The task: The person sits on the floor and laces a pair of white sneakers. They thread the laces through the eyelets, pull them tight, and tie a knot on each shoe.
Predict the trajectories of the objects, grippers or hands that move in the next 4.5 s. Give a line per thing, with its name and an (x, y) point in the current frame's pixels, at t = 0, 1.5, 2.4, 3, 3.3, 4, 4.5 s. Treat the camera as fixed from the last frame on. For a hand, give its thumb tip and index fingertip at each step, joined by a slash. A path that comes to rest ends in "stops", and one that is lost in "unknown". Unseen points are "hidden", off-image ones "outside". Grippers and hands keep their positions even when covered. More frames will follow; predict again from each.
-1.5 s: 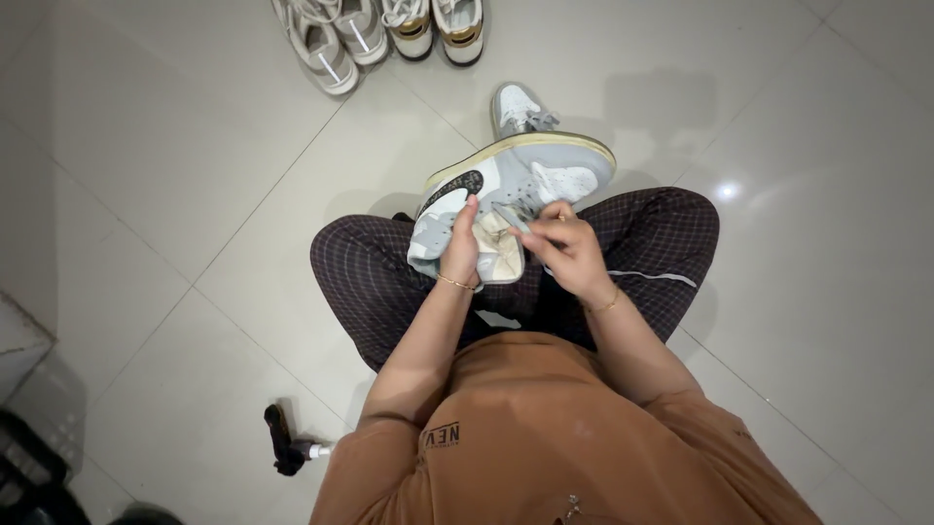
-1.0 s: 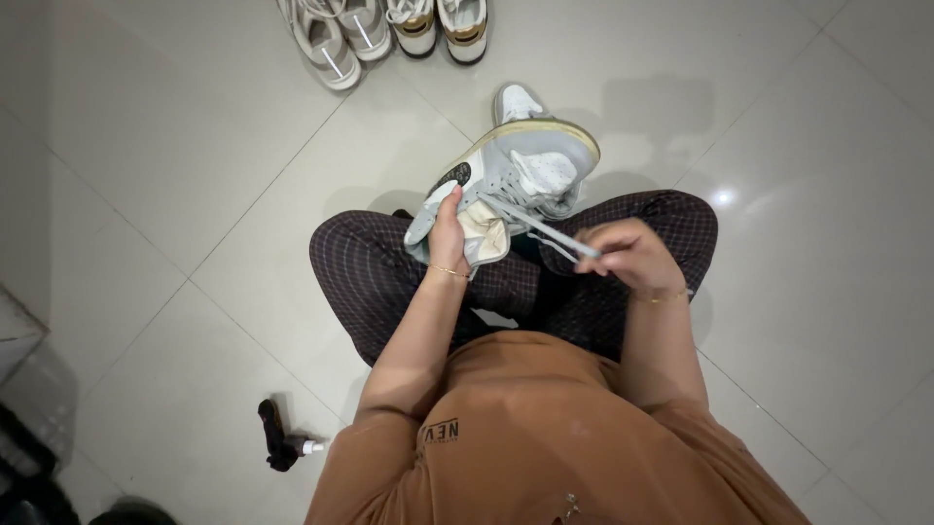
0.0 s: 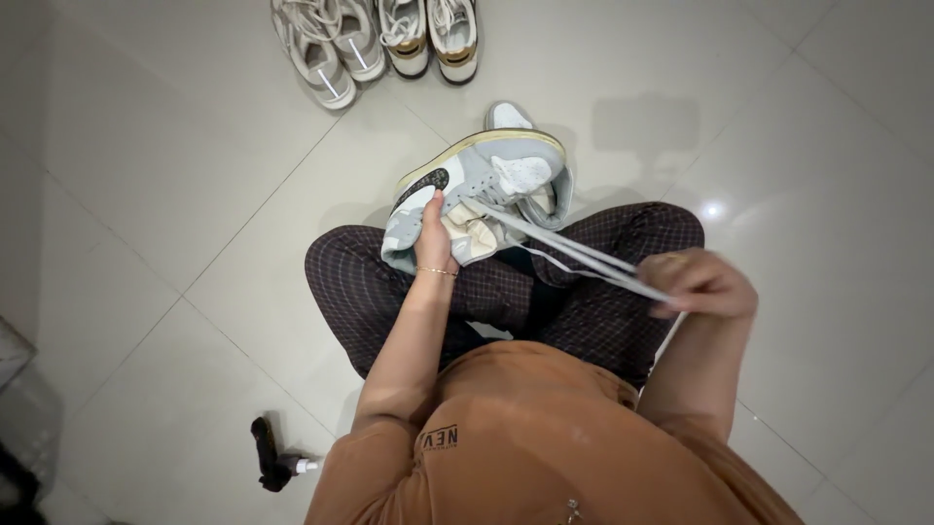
grey and white high-top sneaker: (476, 194) (488, 178) (486, 182) (494, 193) stops
grey shoelace: (569, 251) (520, 222) (512, 247) (506, 224) (504, 224) (519, 238) (549, 210)
left hand: (437, 192)/(448, 184) (434, 192)/(469, 180) (480, 220)/(479, 214) (465, 213)/(486, 209) (458, 217)/(486, 220) (450, 203)/(465, 198) (460, 196)/(472, 194)
right hand: (666, 301)/(649, 301) (530, 236)/(546, 208) (511, 218)/(510, 210) (499, 225)/(513, 220) (489, 249)/(502, 232) (522, 256)/(549, 253) (618, 183)/(610, 200)

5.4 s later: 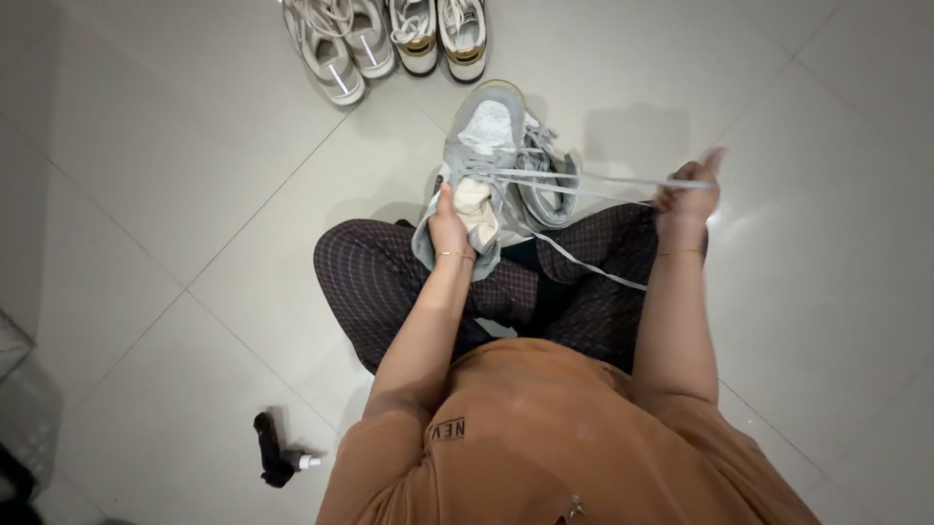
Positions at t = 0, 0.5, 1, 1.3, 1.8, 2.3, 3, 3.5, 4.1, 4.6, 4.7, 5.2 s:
grey and white high-top sneaker: (476, 172) (462, 172) (477, 176) (481, 177) (461, 174) (492, 176) (504, 186) (507, 195) (501, 189) (507, 189) (503, 190) (513, 200)
grey shoelace: (569, 184) (518, 200) (492, 176) (497, 172) (512, 208) (566, 259) (520, 185) (548, 225) (551, 220) (529, 182) (545, 221) (569, 247)
left hand: (443, 185)/(464, 186) (432, 189)/(454, 185) (445, 190)/(462, 186) (449, 189)/(466, 187) (432, 190)/(453, 184) (470, 203)/(493, 208) (476, 193)/(488, 192) (480, 195)/(480, 189) (470, 192)/(477, 191) (489, 199)/(496, 198) (478, 192)/(486, 191) (493, 203)/(500, 211)
right hand: (679, 159)/(688, 194) (561, 224)/(574, 201) (506, 190)/(513, 188) (507, 200)/(513, 198) (540, 221)/(545, 207) (484, 203)/(498, 182) (508, 215)/(513, 202) (581, 218)/(571, 221) (584, 256)/(588, 242) (512, 203)/(516, 201) (551, 185)/(552, 182) (646, 235)/(644, 246)

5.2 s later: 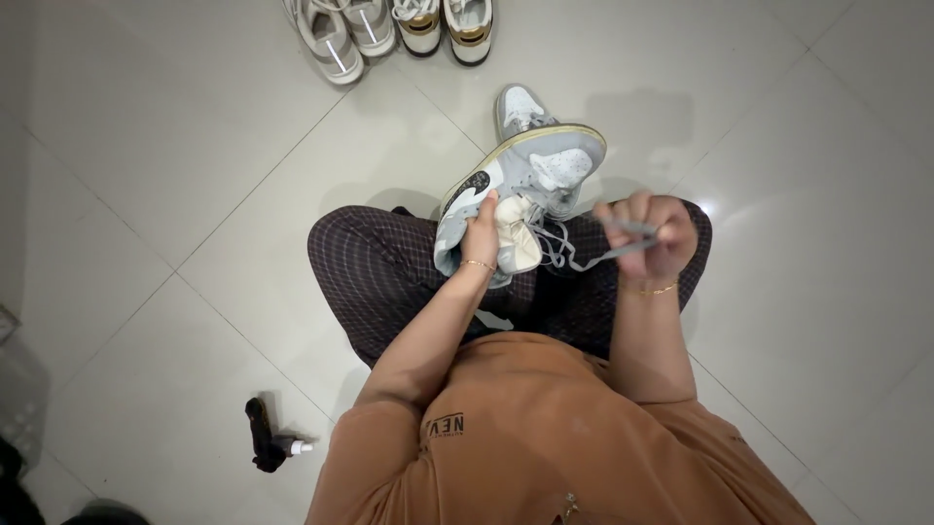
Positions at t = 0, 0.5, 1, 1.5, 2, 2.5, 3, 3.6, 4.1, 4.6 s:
grey and white high-top sneaker: (511, 190) (510, 190) (508, 192) (492, 176) (499, 182) (500, 182) (498, 200) (455, 168) (454, 170) (435, 165)
grey shoelace: (569, 245) (593, 240) (531, 198) (535, 244) (523, 193) (535, 259) (541, 244) (526, 220) (546, 194) (554, 180)
left hand: (490, 193)/(498, 201) (500, 203)/(512, 208) (496, 205)/(505, 204) (454, 187)/(471, 188) (466, 192)/(479, 188) (472, 192)/(485, 191) (471, 208)/(481, 204) (426, 164)/(436, 165) (423, 166)/(426, 156) (397, 162)/(413, 159)
right hand: (651, 234)/(648, 245) (515, 203)/(531, 199) (526, 209)/(527, 209) (535, 236)/(544, 229) (513, 195)/(527, 186) (510, 216)/(530, 209) (525, 253)/(546, 248) (528, 257)/(554, 253) (610, 176)/(612, 199) (654, 153)/(649, 184)

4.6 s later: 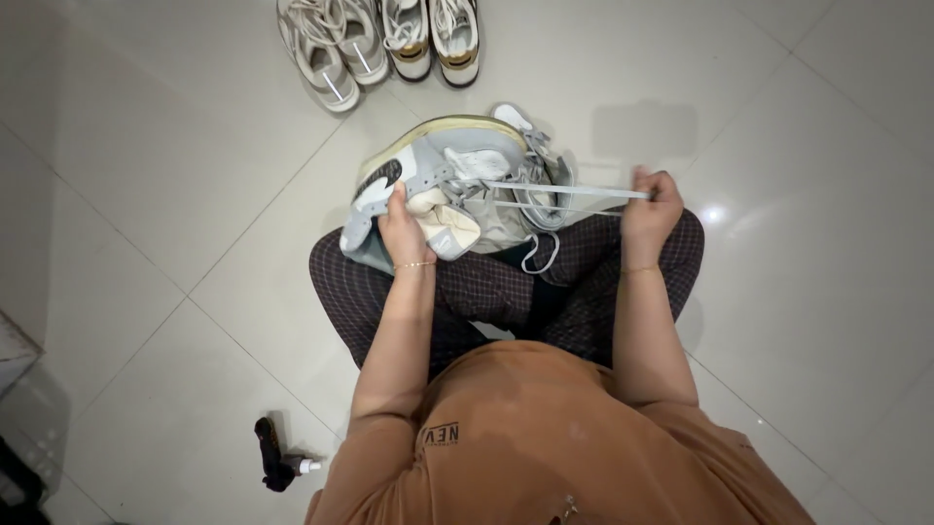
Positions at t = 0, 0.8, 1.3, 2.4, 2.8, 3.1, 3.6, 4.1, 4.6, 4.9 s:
grey and white high-top sneaker: (433, 187) (373, 157) (458, 201) (465, 205) (480, 200) (489, 202) (474, 198) (460, 213) (423, 205) (457, 214)
grey shoelace: (547, 197) (494, 191) (508, 223) (502, 206) (508, 225) (532, 234) (542, 238) (504, 218) (540, 208) (514, 223)
left hand: (397, 186)/(413, 183) (333, 178)/(356, 167) (428, 206)/(437, 199) (445, 208)/(460, 207) (446, 197)/(456, 190) (455, 193)/(461, 186) (437, 195)/(448, 192) (457, 211)/(454, 206) (412, 204)/(414, 201) (452, 212)/(448, 210)
right hand: (641, 167)/(639, 197) (728, 174)/(720, 198) (505, 233)/(507, 220) (496, 223)/(493, 205) (495, 248)/(517, 246) (530, 252)/(528, 241) (600, 287)/(583, 294) (495, 229)/(507, 217) (638, 193)/(642, 206) (522, 225)/(529, 204)

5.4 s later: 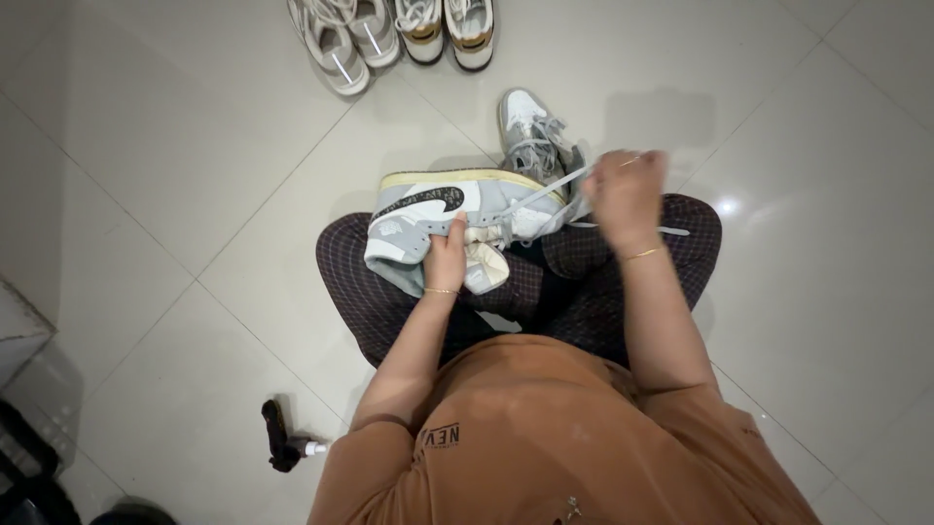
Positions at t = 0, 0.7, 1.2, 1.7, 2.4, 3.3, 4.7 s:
grey and white high-top sneaker: (460, 222) (516, 194) (507, 191) (429, 145) (448, 188) (468, 193) (458, 147)
grey shoelace: (547, 197) (577, 218) (547, 220) (621, 184) (533, 182) (587, 207) (634, 200)
left hand: (460, 217)/(455, 215) (473, 196)/(488, 190) (481, 195)/(486, 186) (397, 148)/(411, 144) (425, 182)/(429, 177) (440, 187)/(446, 181) (452, 150)/(454, 144)
right hand: (583, 181)/(592, 182) (543, 216)/(550, 192) (547, 205)/(559, 216) (844, 220)/(846, 241) (566, 183)/(569, 190) (606, 217)/(627, 206) (639, 201)/(653, 198)

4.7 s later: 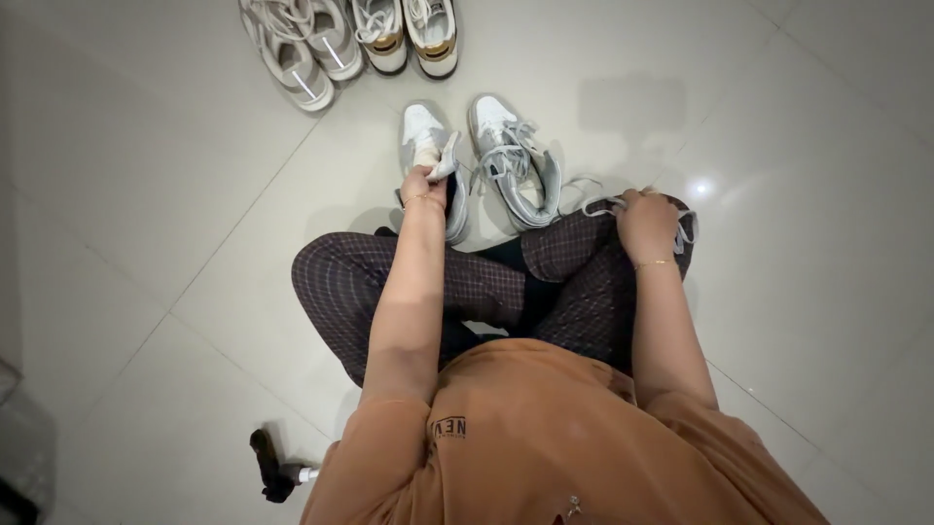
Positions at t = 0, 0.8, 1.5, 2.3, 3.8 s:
grey and white high-top sneaker: (515, 162) (515, 162) (515, 162) (505, 151) (488, 149)
grey shoelace: (610, 206) (422, 167) (427, 193) (436, 184) (432, 202)
grey shoelace: (508, 146) (508, 146) (508, 146) (508, 146) (488, 161)
left hand: (426, 163)/(428, 156) (420, 201)/(413, 191) (396, 152)/(386, 149) (451, 209)/(452, 215) (498, 205)/(490, 195)
right hand: (615, 206)/(628, 202) (453, 135)/(456, 129) (441, 243)/(436, 236) (507, 218)/(513, 203) (499, 201)/(500, 200)

